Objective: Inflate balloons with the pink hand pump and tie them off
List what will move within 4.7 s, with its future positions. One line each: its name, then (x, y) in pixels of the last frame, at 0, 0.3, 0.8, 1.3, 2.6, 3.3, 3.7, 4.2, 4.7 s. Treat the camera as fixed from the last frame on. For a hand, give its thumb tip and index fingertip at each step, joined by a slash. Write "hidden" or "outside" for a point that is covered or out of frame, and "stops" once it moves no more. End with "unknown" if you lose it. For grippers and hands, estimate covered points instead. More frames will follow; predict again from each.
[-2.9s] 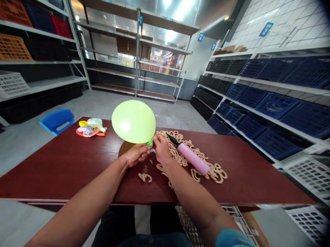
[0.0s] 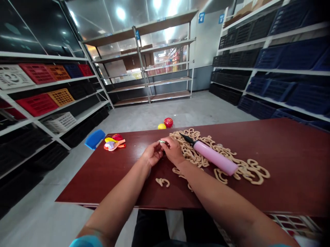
white balloon: (162, 142) (153, 142) (139, 141) (135, 142) (135, 145) (128, 144) (127, 140) (115, 127) (106, 113)
pink hand pump: (210, 155) (210, 155) (210, 155) (205, 152) (167, 152) (158, 147) (156, 146) (163, 138) (164, 140)
left hand: (160, 143)/(160, 143) (151, 139)/(161, 145) (145, 138)/(146, 136) (142, 140)/(142, 137) (146, 139)/(143, 138) (133, 135)/(136, 135) (132, 133)/(135, 130) (120, 114)/(127, 122) (124, 109)/(128, 117)
right hand: (163, 143)/(160, 140) (158, 150)/(151, 150) (166, 141)/(159, 136) (212, 162)/(216, 151) (175, 162)/(174, 149) (168, 156)/(168, 146) (167, 155)/(168, 145) (173, 146)/(172, 137) (172, 148)/(172, 137)

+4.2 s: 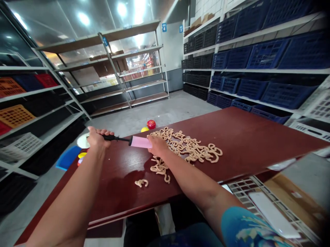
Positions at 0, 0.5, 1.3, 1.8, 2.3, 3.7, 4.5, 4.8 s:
white balloon: (84, 141) (69, 128) (47, 123) (89, 124) (38, 114) (84, 124) (62, 127) (75, 130)
left hand: (88, 127)/(97, 134) (91, 120)/(96, 128) (80, 116)/(81, 124) (110, 120)/(112, 128) (76, 110)/(76, 118) (109, 119)/(113, 129) (99, 122)/(101, 131) (107, 127)/(109, 135)

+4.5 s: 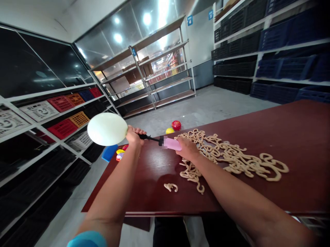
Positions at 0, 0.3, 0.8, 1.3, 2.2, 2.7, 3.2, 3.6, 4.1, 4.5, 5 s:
white balloon: (107, 129) (115, 131) (81, 122) (113, 135) (113, 134) (74, 124) (112, 137) (72, 129) (108, 138) (85, 141) (98, 142)
pink hand pump: (170, 143) (168, 144) stops
left hand: (132, 125)/(134, 133) (138, 128)/(140, 137) (113, 119)/(114, 127) (137, 129)/(138, 138) (138, 129)/(140, 137) (110, 123)/(110, 130) (138, 132)/(139, 139) (111, 125)/(109, 132) (136, 133)/(137, 140) (120, 133)/(120, 139) (131, 134)/(133, 142)
right hand: (178, 150)/(176, 140) (177, 150)/(175, 141) (176, 151)/(175, 143) (176, 152)/(174, 143) (175, 153)/(174, 145) (174, 153)/(173, 147) (175, 153)/(174, 146) (174, 153)/(173, 146) (176, 152)/(174, 145) stops

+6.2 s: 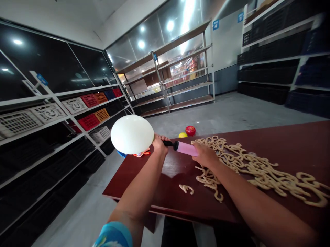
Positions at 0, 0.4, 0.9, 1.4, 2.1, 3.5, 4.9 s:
white balloon: (133, 134) (106, 129) (131, 136) (108, 128) (129, 136) (111, 130) (136, 142)
pink hand pump: (185, 148) (186, 148) (184, 149) (185, 147) (182, 149) (184, 148) (210, 152)
left hand: (158, 132)/(160, 139) (136, 126)/(136, 131) (157, 134)/(157, 140) (138, 127)/(137, 131) (156, 134)/(156, 139) (139, 130)/(138, 134) (161, 145)/(163, 148)
right hand: (195, 155)/(192, 145) (195, 152)/(192, 145) (195, 155)/(192, 147) (195, 153)/(192, 145) (194, 155)/(191, 145) (195, 154)/(192, 144) (206, 151)/(202, 144)

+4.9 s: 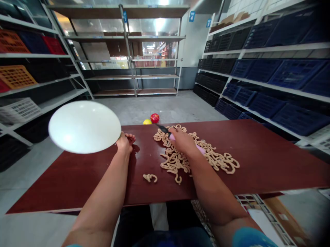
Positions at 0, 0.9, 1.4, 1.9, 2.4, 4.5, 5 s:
white balloon: (85, 127) (159, 122) (172, 115) (169, 112) (135, 112) (149, 117) (136, 118)
pink hand pump: (178, 140) (183, 149) stops
short beige string: hidden hidden hidden hidden (163, 157) (134, 140) (143, 134)
left hand: (124, 131)/(126, 135) (162, 150)/(159, 155) (161, 149)/(158, 149) (156, 142)/(154, 147) (141, 132)/(138, 135) (149, 136)/(146, 140) (147, 134)/(144, 137)
right hand: (172, 139)/(169, 131) (153, 149)/(154, 151) (152, 143)/(147, 141) (154, 143)/(152, 139) (165, 157)/(167, 157) (140, 123)/(134, 116) (146, 137)/(141, 138)

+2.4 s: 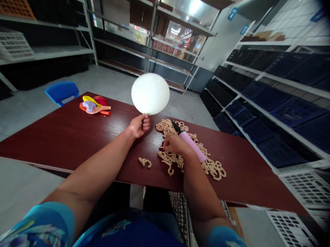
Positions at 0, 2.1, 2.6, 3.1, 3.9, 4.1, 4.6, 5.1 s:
white balloon: (150, 94) (163, 104) (150, 100) (173, 98) (155, 104) stops
short beige string: (162, 147) (139, 122) (151, 119) (153, 118) (153, 121) (153, 122) (156, 123) (155, 124)
left hand: (149, 116)/(146, 119) (156, 123)/(152, 126) (157, 120)/(152, 122) (156, 120)/(152, 122) (152, 121)/(153, 126) (153, 123)/(154, 128) stops
right hand: (164, 148)/(166, 148) (158, 106)/(154, 97) (153, 123)/(147, 123) (155, 122)/(151, 122) (156, 124)/(153, 123) (154, 124)/(156, 124) stops

